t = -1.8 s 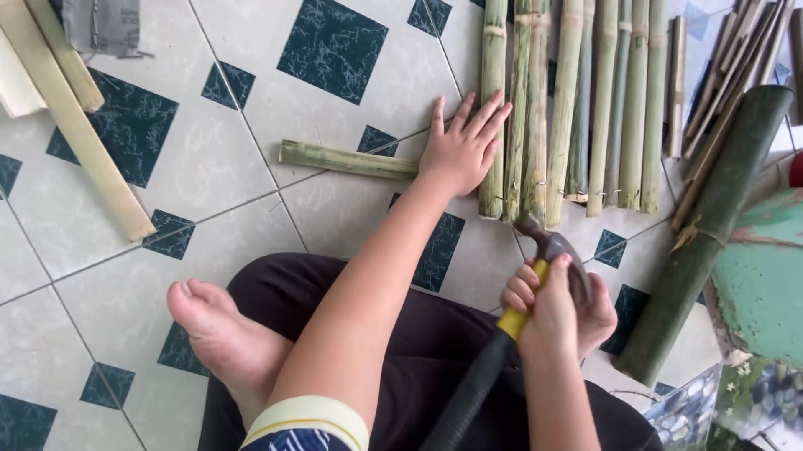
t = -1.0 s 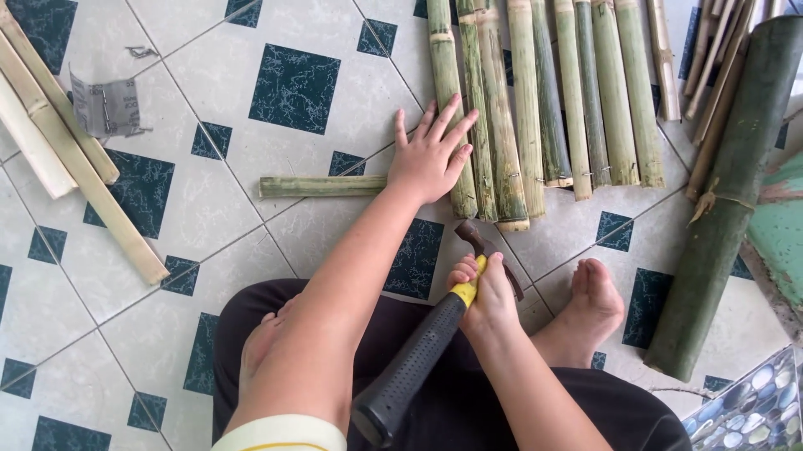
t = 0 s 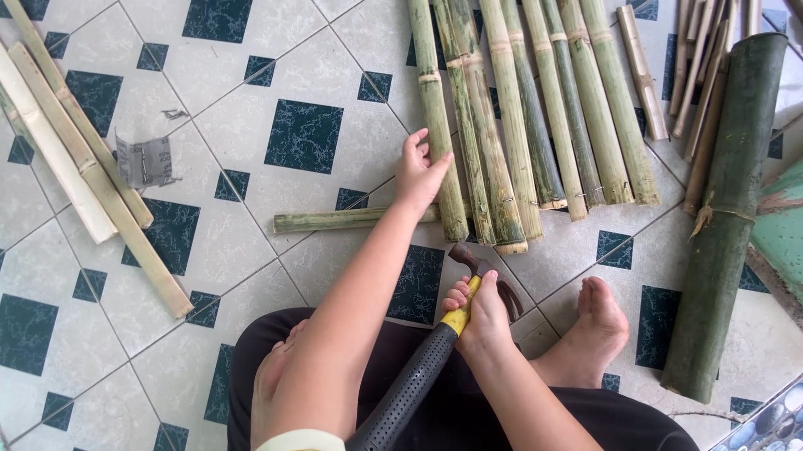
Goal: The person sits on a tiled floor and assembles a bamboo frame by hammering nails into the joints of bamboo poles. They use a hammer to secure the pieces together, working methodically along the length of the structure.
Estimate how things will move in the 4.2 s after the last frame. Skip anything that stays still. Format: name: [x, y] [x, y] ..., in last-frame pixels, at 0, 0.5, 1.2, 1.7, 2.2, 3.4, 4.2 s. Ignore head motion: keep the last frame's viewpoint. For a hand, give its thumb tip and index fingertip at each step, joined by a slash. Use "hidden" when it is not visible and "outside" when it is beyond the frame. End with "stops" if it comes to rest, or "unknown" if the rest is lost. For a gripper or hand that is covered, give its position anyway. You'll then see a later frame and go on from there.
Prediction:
claw hammer with yellow and black handle: [450, 328] [446, 324] [473, 315] [459, 308] [459, 294] [517, 273] [515, 273]
left hand: [451, 156]/[424, 130] [443, 151]/[424, 128] [451, 160]/[440, 126] [451, 153]/[448, 114] [447, 151]/[444, 115] [445, 151]/[455, 134] [467, 201]/[475, 189]
right hand: [498, 268]/[468, 274] [497, 261]/[466, 270] [533, 249]/[498, 255] [521, 232]/[484, 244] [512, 212]/[482, 230] [530, 184]/[516, 204] [532, 178]/[516, 200]

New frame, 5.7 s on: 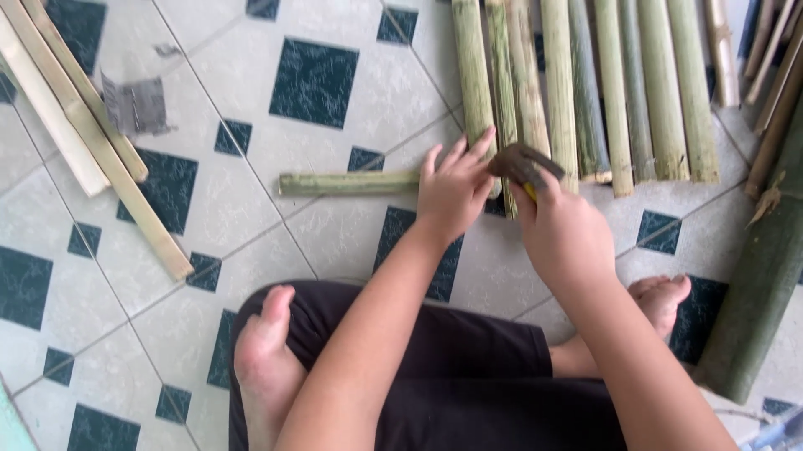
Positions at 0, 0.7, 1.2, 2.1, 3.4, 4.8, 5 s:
claw hammer with yellow and black handle: [529, 185] [528, 191] [531, 194] [532, 190] [521, 193] [517, 183] [512, 193]
green split bamboo slat: [473, 65] [469, 75] [468, 73] [467, 74] [463, 83] [466, 65] [467, 80]
left hand: [493, 175]/[502, 155] [488, 171]/[501, 145] [494, 171]/[497, 149] [498, 172]/[499, 145] [479, 169]/[472, 128] stops
right hand: [509, 192]/[538, 184] [504, 192]/[528, 182] [507, 197]/[536, 205] [517, 193]/[539, 196] [502, 194]/[527, 187] [498, 188]/[522, 191] [492, 195]/[516, 199]

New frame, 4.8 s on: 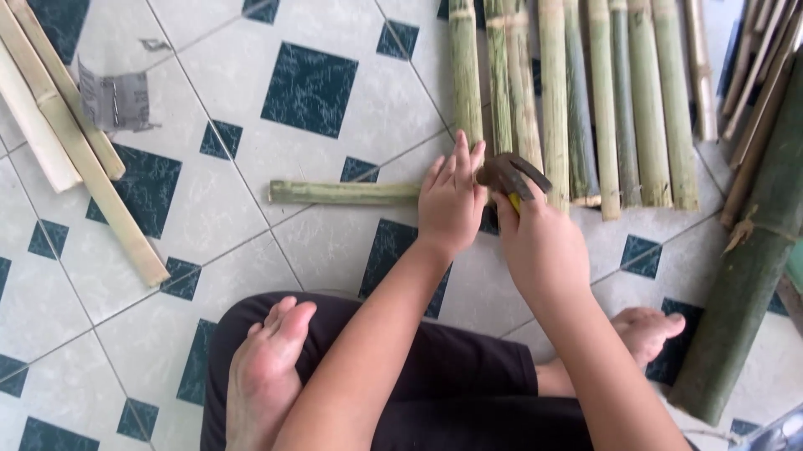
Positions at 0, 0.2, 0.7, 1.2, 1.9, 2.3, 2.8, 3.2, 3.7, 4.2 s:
claw hammer with yellow and black handle: [514, 197] [509, 206] [514, 205] [557, 197] [543, 212] [580, 270] [591, 307] [547, 299] stops
green split bamboo slat: [465, 75] [466, 90] [467, 86] [458, 69] [465, 83] [465, 88] [468, 103] stops
left hand: [478, 182]/[469, 136] [485, 181]/[473, 140] [488, 181]/[473, 137] [475, 145]/[434, 127] [471, 132]/[450, 140] [465, 128]/[458, 95] [479, 129]/[469, 90] [476, 128]/[476, 88] [474, 132]/[474, 91] [470, 138]/[477, 95]
right hand: [496, 200]/[519, 204] [489, 207]/[513, 212] [494, 204]/[518, 211] [537, 193]/[557, 223] [526, 210]/[543, 235] [556, 174]/[545, 199] [605, 202]/[582, 219] [566, 204]/[549, 220] [576, 202]/[560, 216] [558, 204]/[546, 221]

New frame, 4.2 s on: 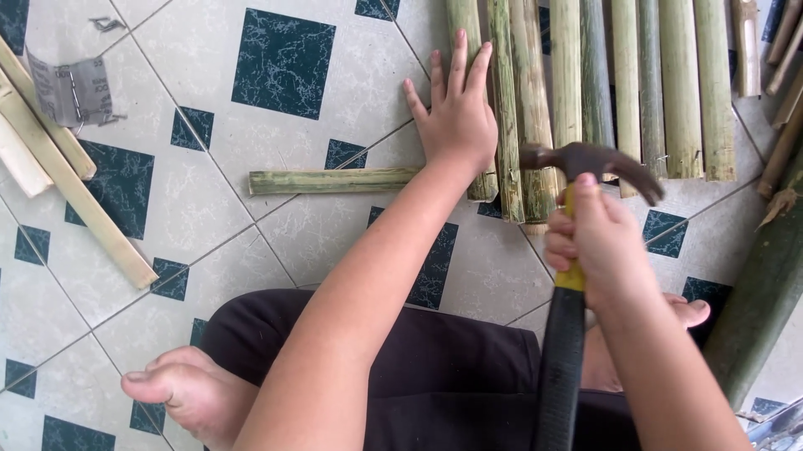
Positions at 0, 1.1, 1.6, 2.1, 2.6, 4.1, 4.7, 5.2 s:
claw hammer with yellow and black handle: [570, 287] [569, 289] [557, 292] [531, 292] [590, 303] [570, 297] [575, 287] [550, 299]
left hand: [479, 98]/[486, 44] [480, 93]/[490, 46] [483, 88]/[492, 43] [486, 89]/[495, 47] [490, 85]/[485, 40] [471, 88]/[473, 43] stops
right hand: [581, 178]/[565, 199] [577, 180]/[555, 200] [568, 190]/[554, 206] [553, 194]/[534, 210] [635, 190]/[609, 207] [581, 184]/[552, 193] [601, 172]/[568, 190] [543, 190]/[522, 208]

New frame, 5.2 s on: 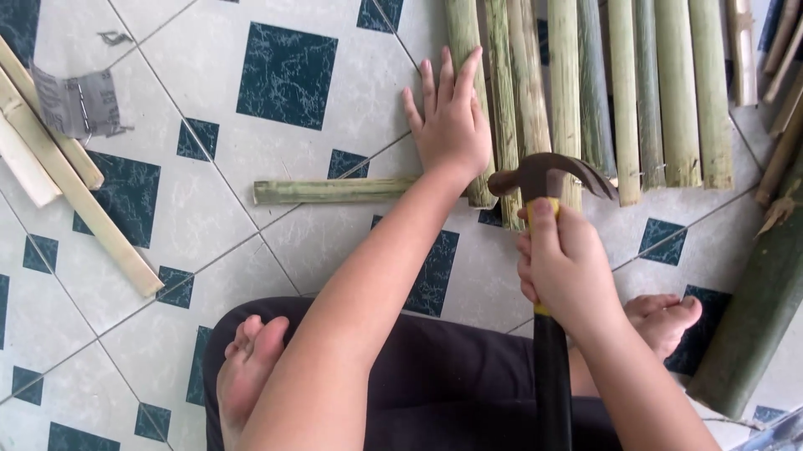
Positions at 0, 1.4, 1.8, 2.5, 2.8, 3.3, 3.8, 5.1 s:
claw hammer with yellow and black handle: [547, 313] [613, 305] [526, 301] [520, 298] [556, 289] [548, 282] [506, 303] [562, 291]
green split bamboo slat: [465, 60] [463, 60] [461, 60] [459, 55] [460, 55] [462, 59] [466, 56] [407, 131]
left hand: [468, 100]/[475, 51] [473, 85]/[472, 46] [478, 84]/[470, 46] [470, 82]/[467, 43] [470, 84]/[467, 44] [468, 92]/[471, 46] [469, 86]/[473, 41] [415, 156]/[453, 193]
right hand: [539, 204]/[518, 221] [620, 186]/[582, 203] [562, 210]/[534, 227] [579, 202]/[546, 218] [605, 204]/[572, 218] [618, 202]/[585, 216] [541, 206]/[517, 225] [559, 207]/[556, 227]

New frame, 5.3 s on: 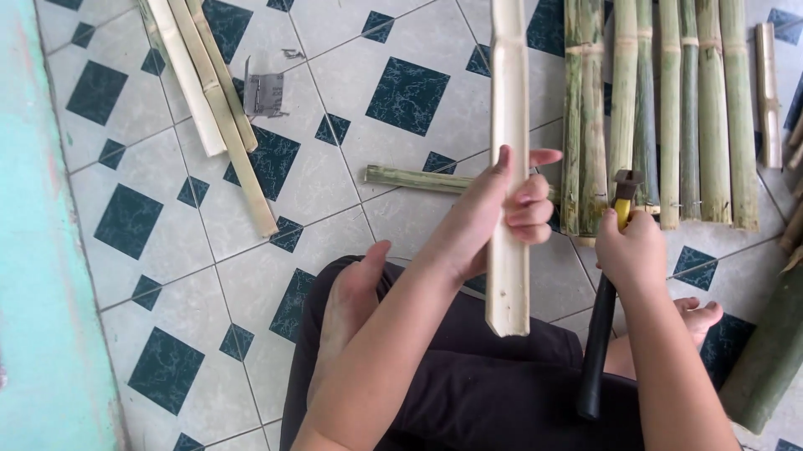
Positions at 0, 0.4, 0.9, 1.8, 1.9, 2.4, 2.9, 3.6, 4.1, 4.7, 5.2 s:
claw hammer with yellow and black handle: [609, 278] [568, 290] [595, 262] [612, 237] [616, 238] [625, 235] [625, 230] [622, 234] [622, 237] [614, 241] [621, 265]
green split bamboo slat: [509, 119] [497, 107] [520, 98] [512, 111] [516, 108] [521, 85] [538, 75] [528, 68] [539, 71] [540, 72] [537, 81]
left hand: [506, 147]/[559, 152] [459, 137]/[551, 149] [516, 122]/[551, 136] [531, 172]/[521, 163] [538, 177]/[508, 155] [525, 157]/[504, 131] [525, 138]/[514, 118] [531, 130]/[513, 109] [541, 132]/[523, 114] [541, 130]/[525, 113] [551, 142]/[553, 107]
right hand: [612, 214]/[612, 231] [533, 231]/[544, 236] [570, 196]/[586, 198] [606, 170]/[596, 183] [618, 167]/[606, 179] [635, 163]/[620, 176] [629, 162]/[614, 174] [624, 165]/[618, 173] [624, 167]/[618, 175] [616, 170]/[618, 179] [631, 194]/[601, 197]

